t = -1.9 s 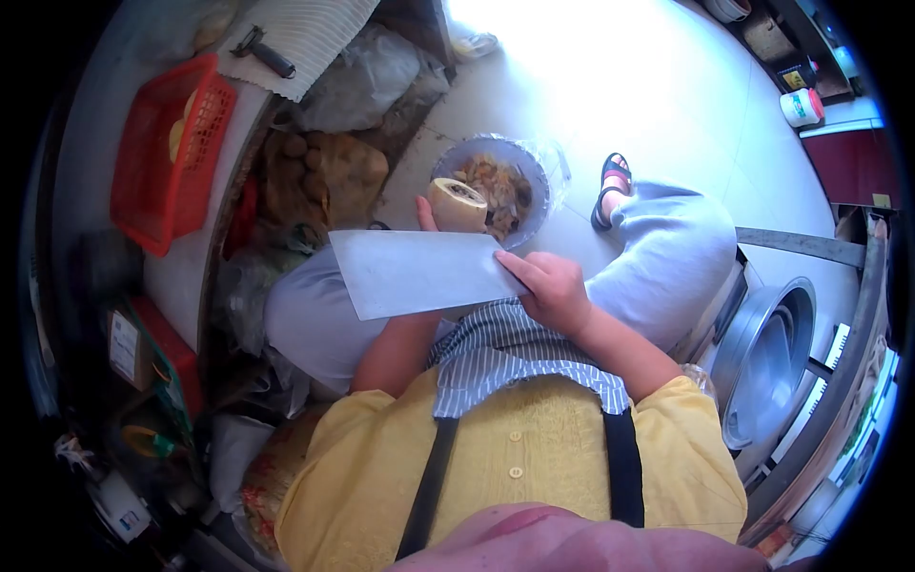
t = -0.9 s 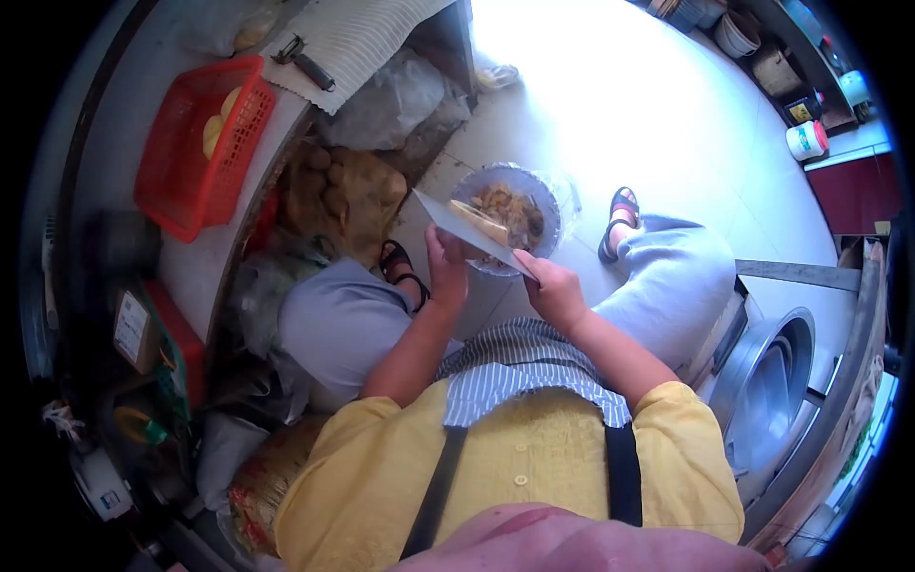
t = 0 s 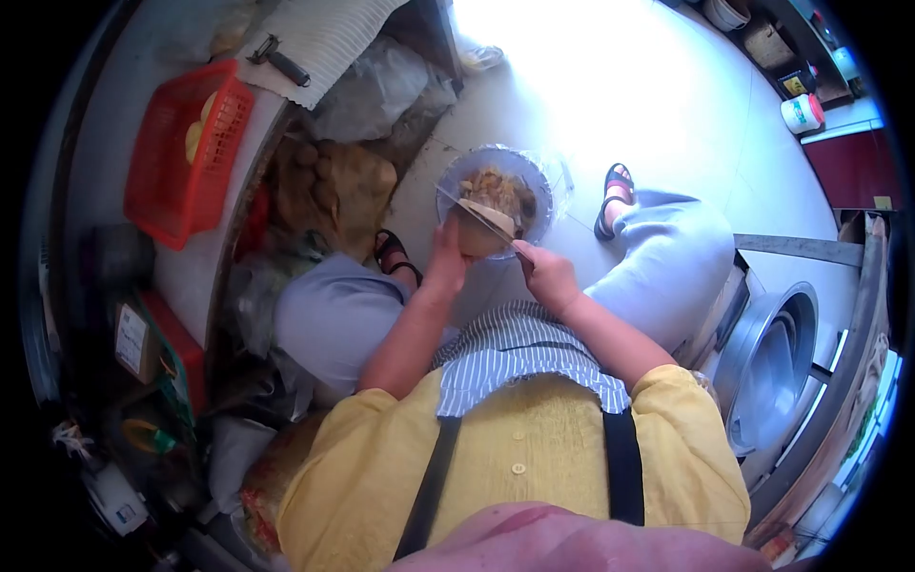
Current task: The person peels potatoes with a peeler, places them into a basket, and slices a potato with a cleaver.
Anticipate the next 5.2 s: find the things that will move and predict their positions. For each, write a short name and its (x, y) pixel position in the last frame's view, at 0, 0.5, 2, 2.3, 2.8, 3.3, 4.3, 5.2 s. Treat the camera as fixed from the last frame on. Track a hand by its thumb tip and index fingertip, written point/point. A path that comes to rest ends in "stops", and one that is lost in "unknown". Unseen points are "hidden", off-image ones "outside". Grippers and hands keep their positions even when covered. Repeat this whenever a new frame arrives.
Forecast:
steel cleaver with black handle: (483, 219) (505, 190) (451, 245) (453, 242) (464, 230) (453, 220) (517, 179) (503, 202)
peeled potato half with brown center: (482, 232) (446, 228) (462, 213) (465, 216) (462, 217) (469, 215) (455, 227) (463, 242)
left hand: (449, 212)/(473, 217) (413, 210)/(456, 204) (426, 215)/(447, 205) (426, 209)/(452, 199) (425, 214)/(439, 209) (436, 205)/(464, 201) (418, 199)/(458, 191) (471, 260)/(464, 205)
right hand: (524, 257)/(516, 244) (532, 247)/(532, 253) (521, 272)/(505, 245) (518, 270)/(503, 247) (513, 265)/(501, 249) (517, 260)/(507, 243) (548, 229)/(551, 248) (542, 247)/(551, 267)

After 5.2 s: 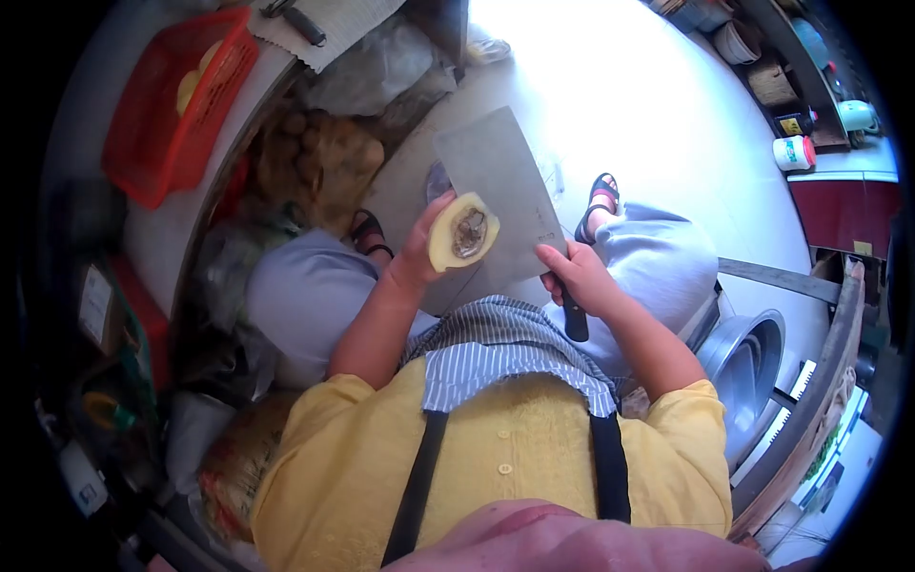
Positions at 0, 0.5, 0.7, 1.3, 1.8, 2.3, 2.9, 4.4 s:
steel cleaver with black handle: (508, 197) (507, 205) (501, 199) (494, 191) (517, 167) (447, 224) (458, 213) (542, 179)
peeled potato half with brown center: (462, 233) (466, 239) (471, 226) (471, 218) (466, 207) (464, 192) (465, 196) (456, 197)
left hand: (468, 253)/(467, 195) (471, 260)/(477, 217) (485, 262)/(475, 204) (445, 190)/(484, 200) (449, 177)/(484, 186) (432, 178)/(467, 180) (427, 191)/(446, 182) (422, 176)/(468, 174)
right hand: (542, 247)/(546, 269) (546, 245)/(555, 267) (536, 245)/(542, 265) (529, 231)/(538, 250) (549, 211)/(550, 223) (529, 265)/(513, 237) (529, 262)/(514, 238) (560, 229)/(554, 242)

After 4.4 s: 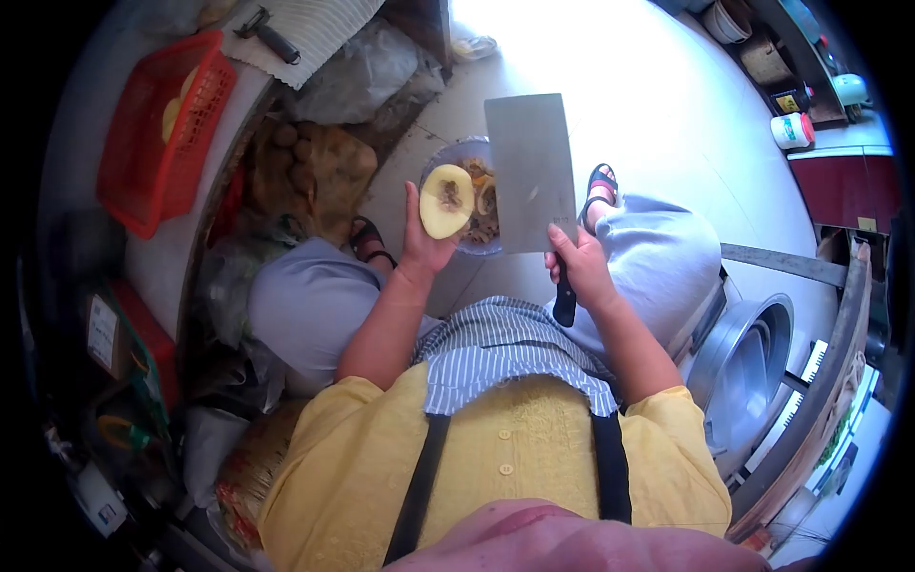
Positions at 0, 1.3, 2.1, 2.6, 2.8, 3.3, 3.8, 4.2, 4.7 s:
steel cleaver with black handle: (532, 177) (504, 127) (525, 92) outside outside outside outside (558, 10) (529, 85)
peeled potato half with brown center: (446, 202) (464, 222) (394, 175) (364, 149) (357, 136) (375, 120) (378, 131) (382, 137) (419, 164)
left hand: (410, 183)/(456, 177) (436, 203)/(468, 191) (353, 158)/(396, 138) (324, 134)/(370, 115) (317, 125)/(364, 102) (338, 113)/(383, 95) (335, 124)/(376, 109) (338, 130)/(382, 116) (374, 151)/(418, 138)
right hand: (552, 228)/(548, 241) (522, 189)/(522, 200) (516, 113)/(514, 77) (329, 10)/outside outside outside (364, 8)/outside (537, 101)/(535, 119) (516, 162)/(509, 177)

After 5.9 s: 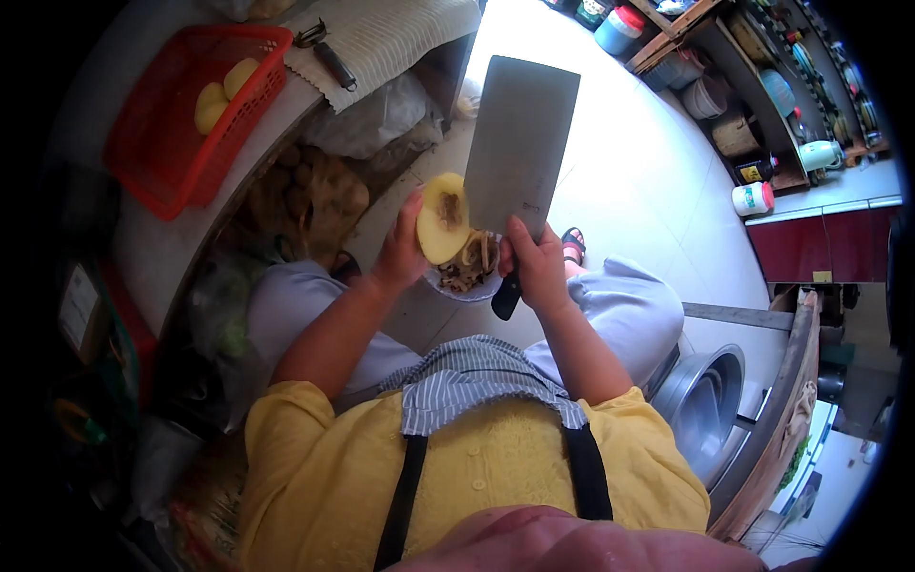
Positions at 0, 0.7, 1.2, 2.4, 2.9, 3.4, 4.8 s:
steel cleaver with black handle: (520, 152) (524, 138) (526, 124) (535, 131) (553, 108) (545, 108) (500, 126)
peeled potato half with brown center: (442, 217) (446, 217) (447, 222) (450, 188) (446, 193) (441, 196) (442, 214)
left hand: (417, 203)/(438, 192) (419, 201)/(452, 191) (421, 206)/(451, 190) (449, 222)/(429, 164) (402, 207)/(441, 179) (392, 206)/(430, 182) (397, 182)/(452, 185)
right hand: (514, 220)/(508, 229) (514, 221)/(511, 233) (514, 205)/(512, 219) (520, 189)/(516, 201) (547, 186)/(541, 200) (539, 187)/(534, 204) (503, 210)/(502, 223)

